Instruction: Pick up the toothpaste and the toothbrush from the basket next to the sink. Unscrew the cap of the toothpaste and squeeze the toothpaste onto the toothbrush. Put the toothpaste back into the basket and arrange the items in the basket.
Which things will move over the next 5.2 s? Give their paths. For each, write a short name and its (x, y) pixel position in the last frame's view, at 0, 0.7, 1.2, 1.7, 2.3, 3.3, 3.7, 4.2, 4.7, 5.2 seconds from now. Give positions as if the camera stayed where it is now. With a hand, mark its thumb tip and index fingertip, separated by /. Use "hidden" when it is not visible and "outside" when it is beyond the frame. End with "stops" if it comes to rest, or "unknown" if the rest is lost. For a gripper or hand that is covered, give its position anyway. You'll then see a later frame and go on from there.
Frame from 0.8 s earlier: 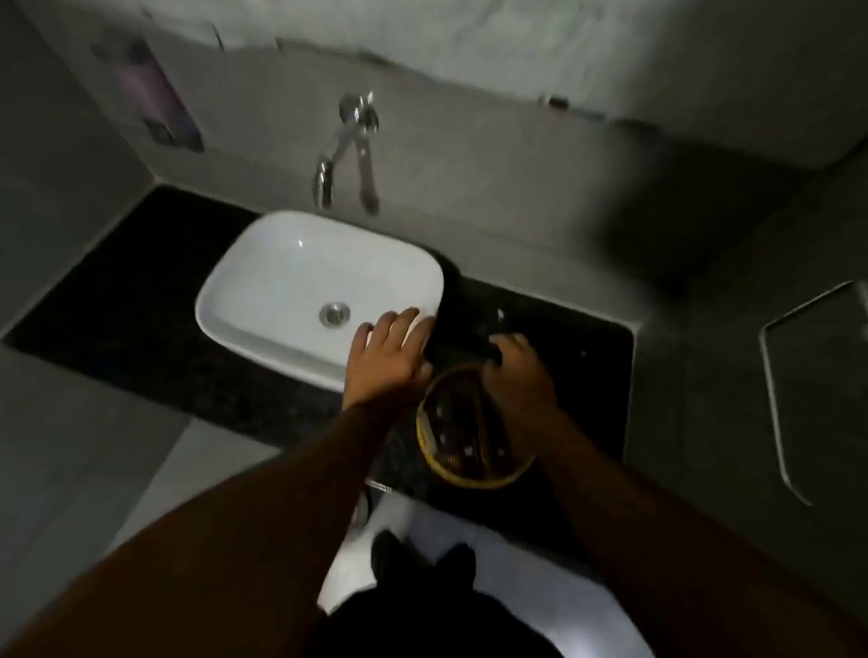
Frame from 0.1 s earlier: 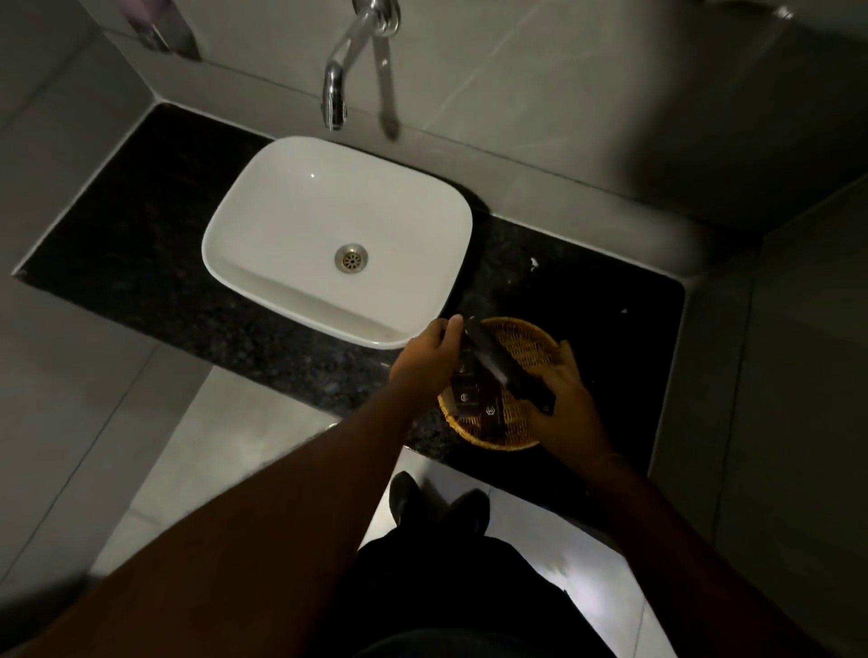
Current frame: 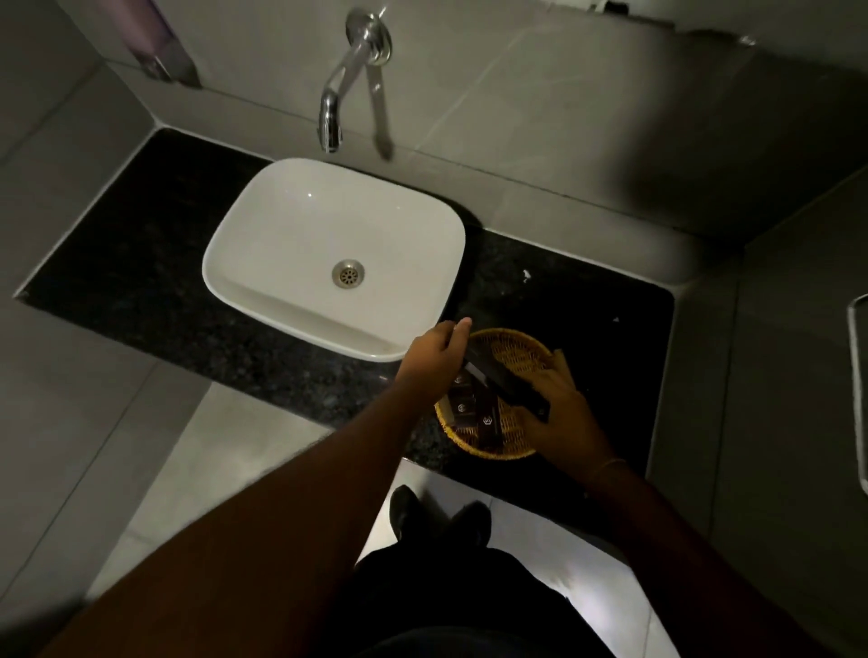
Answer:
long dark dental kit box: (506, 377) (475, 356) (454, 331) (500, 340) (516, 305) (386, 317) (264, 431) (298, 518) hidden hidden
white toothbrush: hidden hidden hidden hidden hidden (525, 391) (432, 372) (381, 420) (432, 417) (476, 403)
small white and blue toothpaste tube: hidden hidden hidden hidden (487, 394) (525, 438) (449, 442) (446, 458) (444, 473) (510, 408)
left hand: (467, 319)/(465, 354) (445, 302)/(479, 341) (503, 354)/(492, 328) (498, 350)/(495, 315) (557, 278)/(547, 226) (347, 274)/(336, 263) (191, 449)/(204, 466) (303, 514)/(320, 528) (287, 461)/(304, 473) (500, 410)/(500, 409)
right hand: (516, 412)/(510, 378) (492, 408)/(493, 373) (533, 291)/(503, 314) (489, 347)/(481, 364) (485, 375)/(472, 387) (535, 407)/(530, 415) (443, 387)/(449, 416) (384, 437)/(388, 454) (431, 430)/(433, 450) (523, 397)/(520, 404)

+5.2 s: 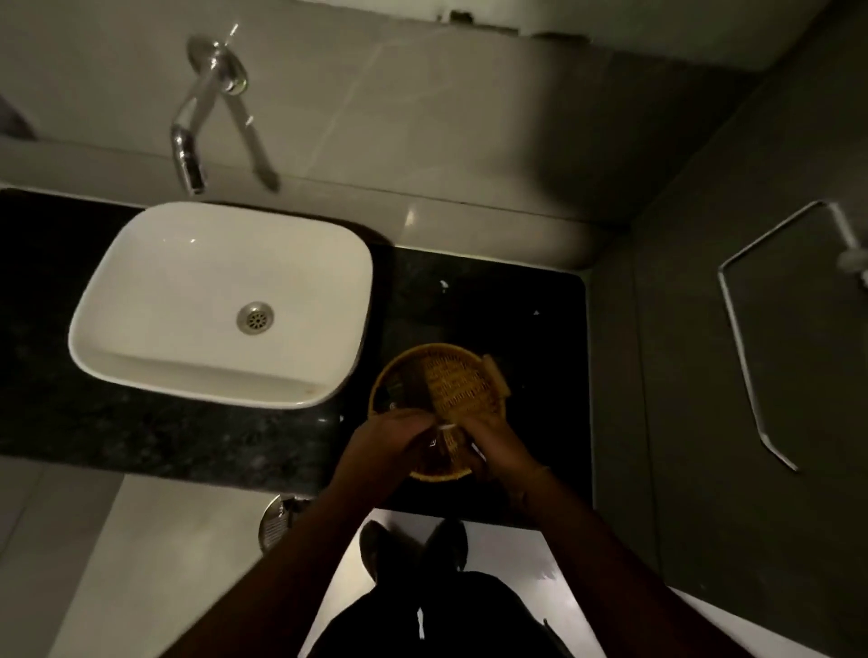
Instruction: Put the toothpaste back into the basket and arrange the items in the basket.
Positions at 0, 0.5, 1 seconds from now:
white toothbrush: (414, 428) (455, 403) (455, 405)
small white and blue toothpaste tube: (445, 429) (473, 426) (468, 408)
left hand: (435, 433)/(436, 431) (451, 407)/(450, 409) (443, 395)/(438, 400)
right hand: (456, 414)/(453, 423) (476, 408)/(472, 407) (480, 403)/(481, 408)

